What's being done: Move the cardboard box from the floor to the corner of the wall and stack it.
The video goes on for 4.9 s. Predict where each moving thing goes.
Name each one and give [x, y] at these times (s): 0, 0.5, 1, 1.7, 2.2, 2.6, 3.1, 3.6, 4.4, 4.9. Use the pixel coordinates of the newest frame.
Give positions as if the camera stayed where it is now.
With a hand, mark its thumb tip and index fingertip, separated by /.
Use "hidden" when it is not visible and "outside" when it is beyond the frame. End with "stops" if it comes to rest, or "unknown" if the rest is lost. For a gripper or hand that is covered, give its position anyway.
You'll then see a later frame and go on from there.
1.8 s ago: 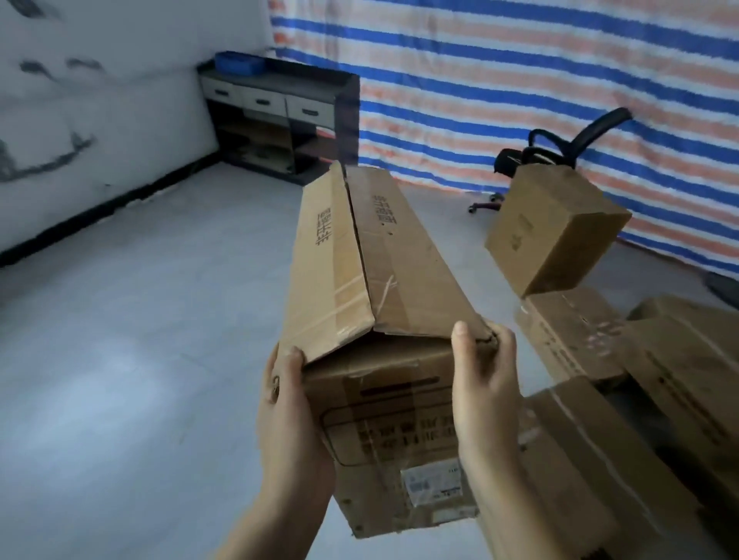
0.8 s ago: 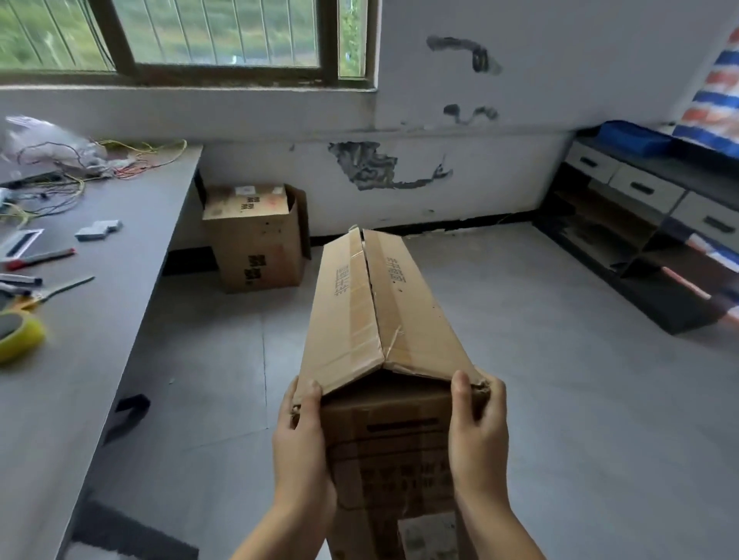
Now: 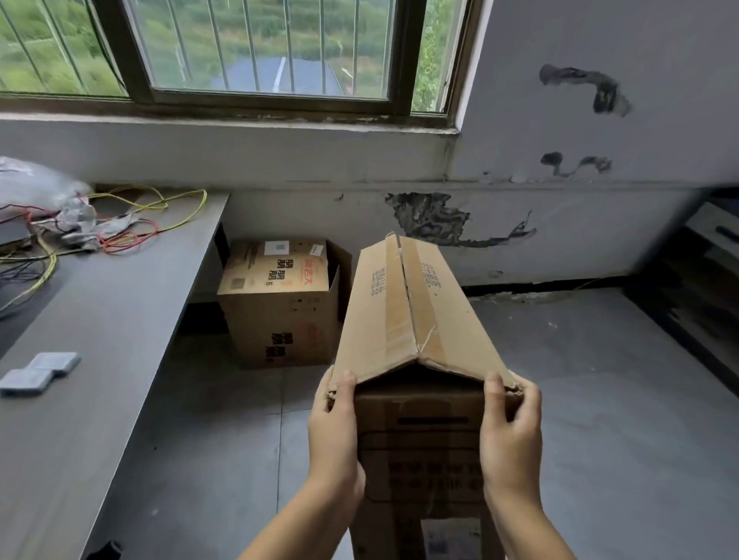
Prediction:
long narrow cardboard box with taped flaps: [413, 375] [414, 311] [388, 312] [358, 328] [356, 326] [354, 327] [354, 327] [354, 327] [354, 327] hidden
left hand: [347, 371]/[343, 358] [367, 254]/[359, 253] [366, 261]/[361, 260] [354, 327]/[344, 327] [352, 341]/[339, 341] [351, 295]/[337, 292] [403, 251]/[393, 234] [416, 250]/[408, 230] [458, 371]/[494, 366] outside
right hand: [497, 379]/[496, 376] [451, 248]/[454, 256] [421, 256]/[423, 255] [385, 323]/[396, 316] [382, 334]/[394, 325] [398, 294]/[404, 284] [447, 253]/[442, 240] [462, 284]/[478, 250] [482, 513]/[542, 494] outside

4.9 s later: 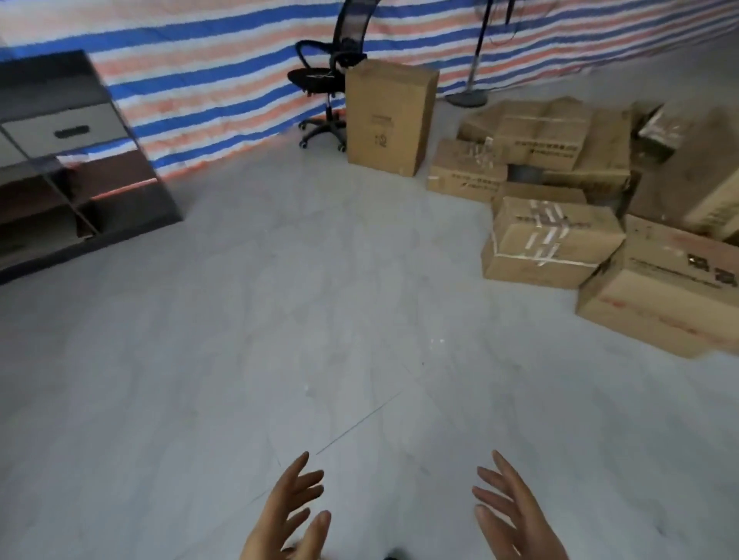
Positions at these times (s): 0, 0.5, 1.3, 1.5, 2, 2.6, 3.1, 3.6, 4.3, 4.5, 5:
cardboard box with red and black Chinese print and red tape: [670, 286] [670, 286] [670, 286] [670, 286] [670, 286] [670, 286] [670, 286] [680, 270] outside outside outside
left hand: [323, 529]/[330, 462] [405, 315]/[422, 275] [566, 178]/[573, 155] [612, 180]/[623, 162] [709, 157]/[713, 148] outside [650, 259]/[628, 255] [642, 253]/[634, 258] [736, 175]/[730, 178] outside outside
right hand: [475, 527]/[478, 448] [500, 343]/[535, 303] [633, 230]/[667, 186] [686, 223]/[726, 182] outside outside outside outside outside outside outside

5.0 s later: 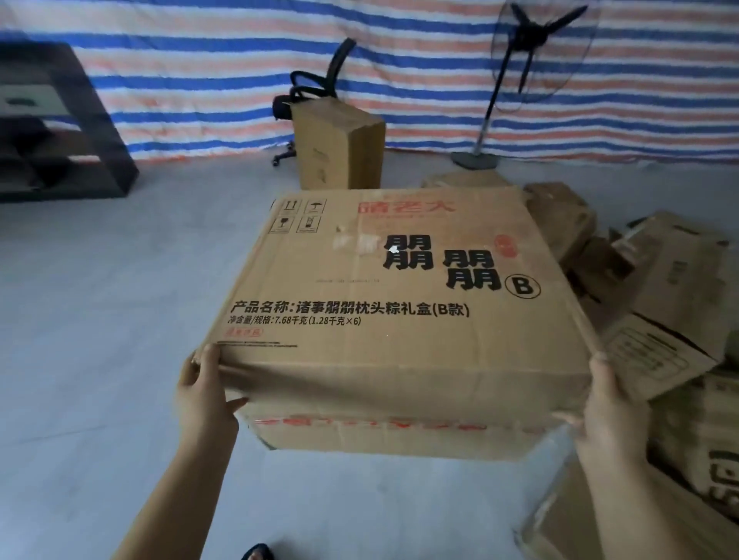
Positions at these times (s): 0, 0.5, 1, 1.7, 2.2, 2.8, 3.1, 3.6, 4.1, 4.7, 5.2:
cardboard box with red and black Chinese print and red tape: [404, 312] [64, 351] outside outside outside outside outside outside outside outside outside
left hand: [216, 347]/[223, 341] outside outside outside outside outside outside outside outside outside outside
right hand: [601, 354]/[593, 351] [215, 301]/[235, 300] [20, 254]/[39, 260] outside outside outside outside outside outside outside outside

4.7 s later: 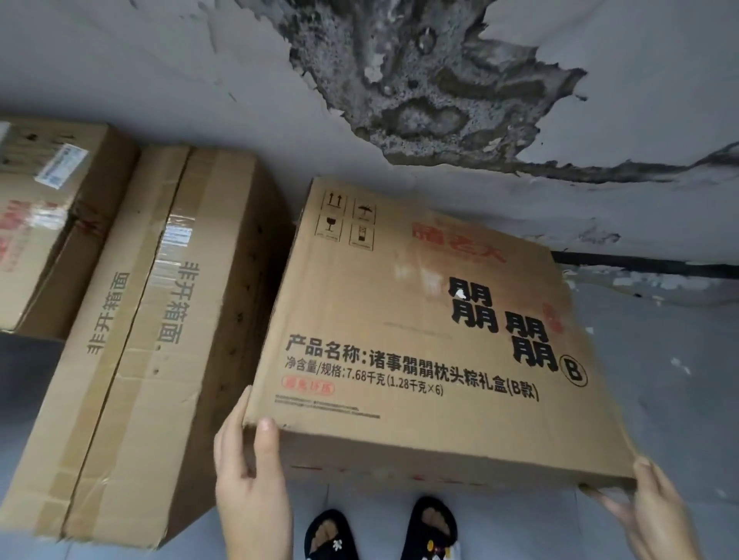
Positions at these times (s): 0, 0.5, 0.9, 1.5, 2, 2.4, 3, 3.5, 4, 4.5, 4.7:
cardboard box with red and black Chinese print and red tape: [439, 341] [444, 358] [457, 367] [353, 313] [334, 271] [324, 272] [314, 313] [314, 313] [314, 313] [314, 313] hidden
left hand: [266, 409]/[253, 375] [536, 499]/[561, 418] [290, 462]/[280, 461] [229, 423]/[201, 388] [214, 374]/[187, 340] [202, 373]/[172, 333] unknown
right hand: [642, 461]/[615, 451] [656, 447]/[616, 404] [625, 505]/[640, 444] [494, 424]/[496, 387] [451, 372]/[460, 341] [441, 366]/[467, 322] unknown

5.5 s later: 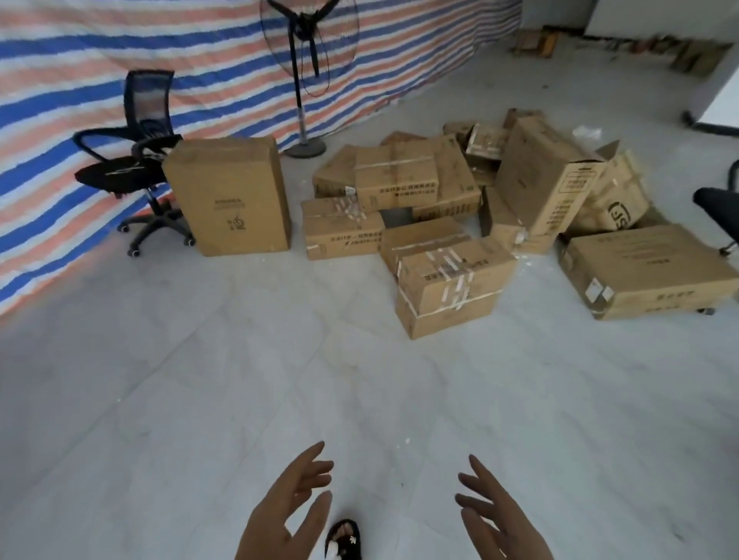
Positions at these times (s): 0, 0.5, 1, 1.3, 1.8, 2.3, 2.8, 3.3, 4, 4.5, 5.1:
white-taped cardboard box with computer tower drawing: [453, 286] [453, 286] [453, 286] [453, 286] [453, 286] [453, 286] [442, 284] [453, 266] [500, 224] [505, 279] [439, 402]
left hand: [328, 506]/[337, 452] [383, 323]/[392, 285] [491, 231]/[497, 213] [519, 200]/[527, 184] [510, 175]/[510, 164] [518, 205]/[510, 206] [505, 256]/[502, 265] [494, 243]/[490, 246] [572, 182]/[564, 186] [622, 213]/[615, 215] [589, 314]/[581, 325]
right hand: [459, 517]/[465, 469] [468, 345]/[472, 321] [557, 253]/[565, 215] [578, 218]/[589, 186] [563, 172]/[562, 161] [528, 180]/[519, 181] [487, 240]/[480, 241] [480, 218]/[472, 221] [540, 156]/[535, 163] [556, 183]/[546, 193] [490, 267]/[475, 282]

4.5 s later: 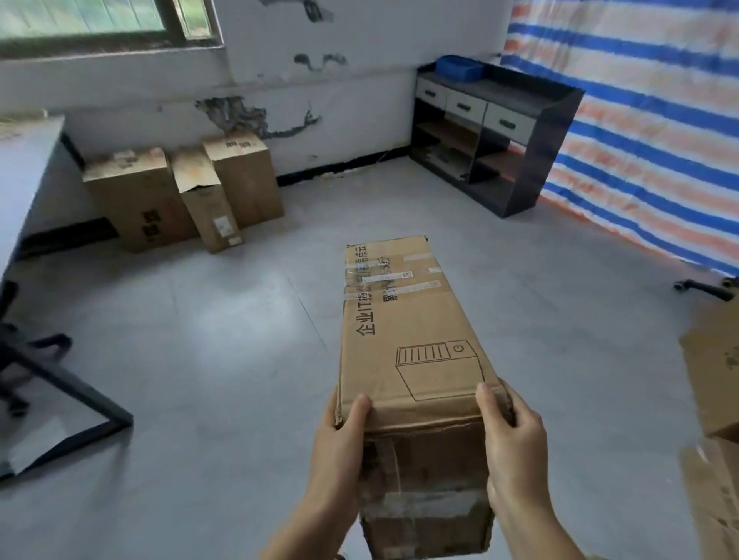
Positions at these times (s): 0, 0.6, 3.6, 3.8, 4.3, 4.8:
white-taped cardboard box with computer tower drawing: [416, 375] [349, 238] [223, 102] [227, 111] [228, 112] [218, 72]
left hand: [363, 392]/[367, 376] [311, 225]/[311, 217] [213, 109]/[209, 118] [204, 125]/[198, 131] [202, 131]/[197, 136] [203, 80]/[201, 76]
right hand: [480, 382]/[476, 377] [384, 213]/[384, 217] [231, 108]/[227, 106] [269, 116]/[278, 116] [267, 120]/[268, 124] [243, 82]/[246, 78]

